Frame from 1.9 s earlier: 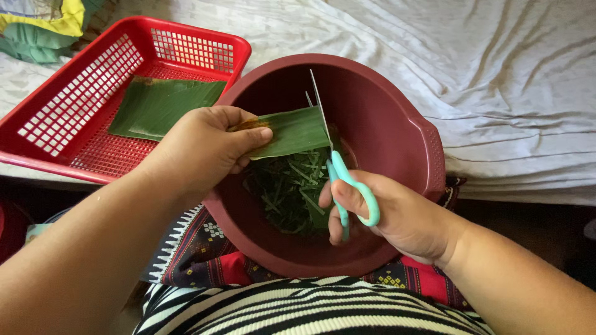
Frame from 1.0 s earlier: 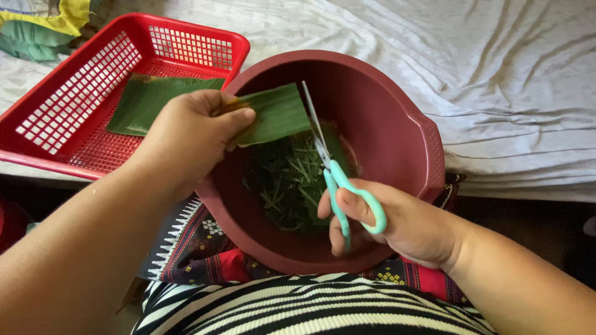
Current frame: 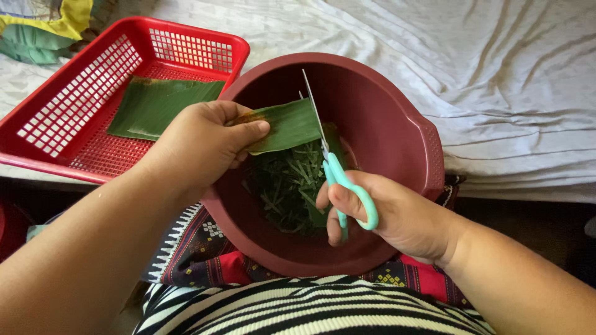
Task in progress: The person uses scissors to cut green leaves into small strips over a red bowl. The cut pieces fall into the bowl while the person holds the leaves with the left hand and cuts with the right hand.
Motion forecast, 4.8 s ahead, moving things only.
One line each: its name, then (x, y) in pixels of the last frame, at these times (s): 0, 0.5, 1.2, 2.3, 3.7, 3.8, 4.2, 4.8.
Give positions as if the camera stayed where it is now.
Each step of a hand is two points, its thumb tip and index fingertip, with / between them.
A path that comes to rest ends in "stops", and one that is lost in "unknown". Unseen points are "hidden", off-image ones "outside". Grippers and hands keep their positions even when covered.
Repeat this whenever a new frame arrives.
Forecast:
scissors with mint-green handles: (328, 155) (333, 156) (330, 161) (329, 157) (323, 167) (324, 163) (322, 162) (328, 152)
folded green banana leaf piece with yellow-brown end: (279, 126) (287, 136) (273, 118) (282, 126) (270, 119) (275, 121) (271, 119) (287, 132)
left hand: (268, 124)/(268, 129) (275, 133)/(277, 139) (256, 116)/(256, 120) (272, 121)/(273, 127) (256, 110)/(255, 118) (261, 113)/(259, 120) (258, 110)/(260, 118) (275, 124)/(277, 130)
right hand: (334, 190)/(325, 210) (333, 188)/(325, 213) (337, 190)/(325, 214) (331, 192)/(325, 212) (334, 199)/(321, 224) (331, 196)/(319, 220) (324, 198)/(323, 223) (331, 187)/(321, 208)

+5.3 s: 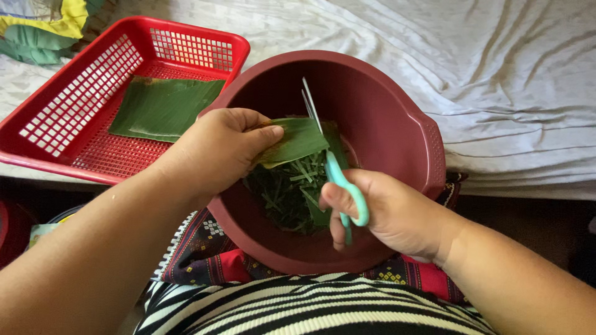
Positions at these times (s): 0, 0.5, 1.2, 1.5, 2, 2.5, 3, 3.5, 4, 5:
scissors with mint-green handles: (329, 155) (324, 167) (322, 163) (322, 161) (325, 153) (335, 147) (323, 161) (327, 159) (333, 161) (336, 167)
folded green banana leaf piece with yellow-brown end: (291, 140) (268, 118) (274, 122) (274, 122) (284, 132) (289, 134) (274, 118) (278, 114) (289, 126) (298, 155)
left hand: (280, 129)/(282, 136) (257, 105)/(257, 114) (263, 112)/(263, 121) (265, 113)/(264, 118) (280, 121)/(283, 130) (279, 125)/(283, 135) (266, 105)/(266, 114) (269, 104)/(269, 117) (281, 115)/(281, 124) (292, 144)/(289, 150)
right hand: (330, 187)/(327, 214) (334, 195)/(320, 221) (330, 195)/(318, 218) (325, 196)/(321, 219) (327, 187)/(319, 212) (341, 173)/(325, 201) (331, 193)/(318, 216) (334, 196)/(327, 221) (343, 194)/(332, 221) (336, 197)/(332, 225)

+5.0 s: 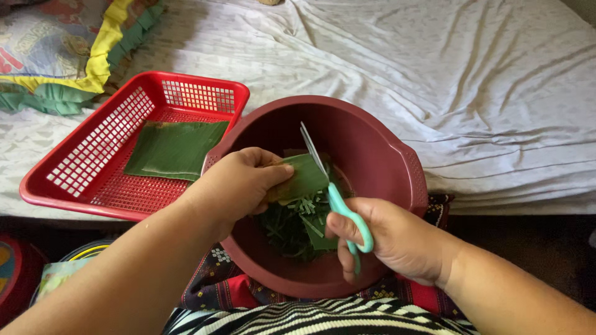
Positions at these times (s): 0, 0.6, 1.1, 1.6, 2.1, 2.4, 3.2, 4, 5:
folded green banana leaf piece with yellow-brown end: (297, 178) (276, 148) (278, 146) (283, 146) (285, 160) (289, 160) (283, 144) (288, 151) (278, 140)
left hand: (291, 168)/(289, 173) (264, 145)/(265, 139) (274, 138)/(280, 147) (287, 153)/(288, 167) (291, 164)/(295, 176) (275, 160)/(282, 166) (273, 147)/(273, 157) (277, 153)/(276, 161) (269, 143)/(269, 151)
right hand: (332, 215)/(331, 241) (342, 220)/(327, 243) (335, 217)/(328, 239) (331, 210)/(328, 235) (330, 212)/(331, 239) (331, 211)/(331, 237) (343, 204)/(327, 231) (337, 209)/(328, 232) (350, 214)/(324, 241)

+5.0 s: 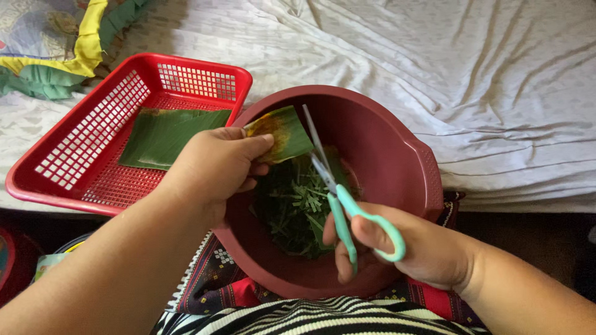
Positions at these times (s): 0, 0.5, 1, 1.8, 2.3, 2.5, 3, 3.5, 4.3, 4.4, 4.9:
scissors with mint-green handles: (334, 190) (331, 182) (331, 180) (332, 178) (328, 189) (329, 183) (329, 180) (331, 179) (330, 186) stops
folded green banana leaf piece with yellow-brown end: (279, 135) (284, 136) (289, 140) (298, 157) (277, 133) (284, 137) (289, 141) (295, 149) (278, 132) (279, 133) (287, 140)
left hand: (270, 138)/(270, 146) (277, 138)/(276, 153) (279, 144)/(277, 151) (288, 158)/(289, 166) (270, 136)/(271, 145) (278, 139)/(278, 152) (283, 142)/(285, 149) (288, 150)/(291, 158) (272, 132)/(270, 140) (274, 132)/(273, 141) (283, 140)/(280, 152)
right hand: (358, 217)/(328, 242) (343, 214)/(331, 238) (340, 217)/(329, 236) (339, 211)/(334, 236) (349, 217)/(327, 242) (341, 213)/(327, 238) (336, 216)/(327, 237) (335, 217)/(328, 237) (348, 213)/(325, 238) (346, 214)/(323, 239) (343, 217)/(323, 240)

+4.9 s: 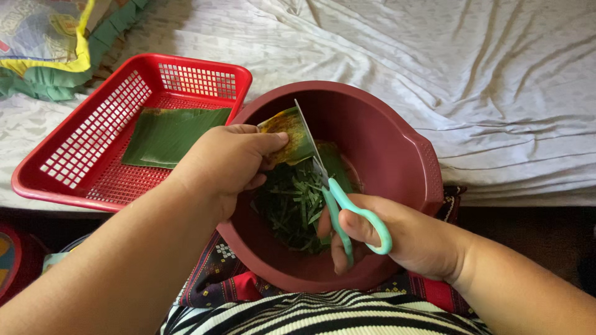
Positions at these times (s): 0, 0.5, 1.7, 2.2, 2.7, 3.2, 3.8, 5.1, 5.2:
scissors with mint-green handles: (328, 183) (328, 179) (337, 168) (331, 179) (328, 179) (332, 174) (333, 173) (329, 181) (330, 179)
folded green banana leaf piece with yellow-brown end: (287, 136) (291, 142) (309, 146) (282, 123) (290, 132) (298, 136) (302, 141) (292, 128) (294, 130)
left hand: (283, 136)/(280, 149) (288, 143)/(285, 152) (288, 147)/(289, 159) (263, 124)/(265, 133) (276, 132)/(277, 143) (283, 136)/(284, 151) (286, 139)/(289, 155) (279, 125)/(283, 139) (282, 128)/(285, 143)
right hand: (342, 211)/(324, 235) (339, 210)/(327, 233) (345, 198)/(333, 223) (350, 207)/(327, 233) (346, 204)/(328, 233) (347, 202)/(330, 229) (338, 205)/(328, 229) (346, 209)/(324, 236) (345, 209)/(327, 236)

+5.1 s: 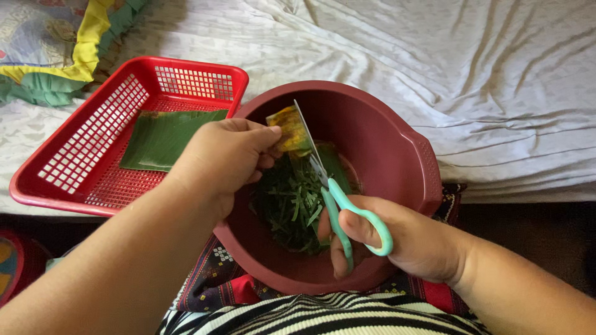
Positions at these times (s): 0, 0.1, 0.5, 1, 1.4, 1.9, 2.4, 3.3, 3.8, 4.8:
scissors with mint-green handles: (327, 183) (328, 182) (328, 179) (331, 176) (334, 174) (334, 176) (326, 185) (328, 179) (333, 173) (327, 184)
folded green banana leaf piece with yellow-brown end: (290, 130) (291, 133) (296, 137) (303, 143) (310, 150) (309, 155) (285, 125) (298, 137) (311, 149) (293, 134)
left hand: (277, 128)/(281, 142) (280, 131)/(282, 145) (285, 135)/(288, 149) (291, 141)/(293, 156) (297, 148)/(297, 162) (298, 151)/(297, 164) (273, 125)/(276, 134) (289, 136)/(290, 151) (302, 148)/(302, 162) (286, 132)/(290, 142)
right hand: (344, 211)/(323, 239) (343, 212)/(326, 238) (339, 210)/(325, 234) (339, 208)/(328, 232) (340, 205)/(329, 230) (335, 209)/(333, 233) (339, 212)/(323, 238) (335, 214)/(327, 239) (341, 202)/(327, 227) (336, 217)/(328, 241)

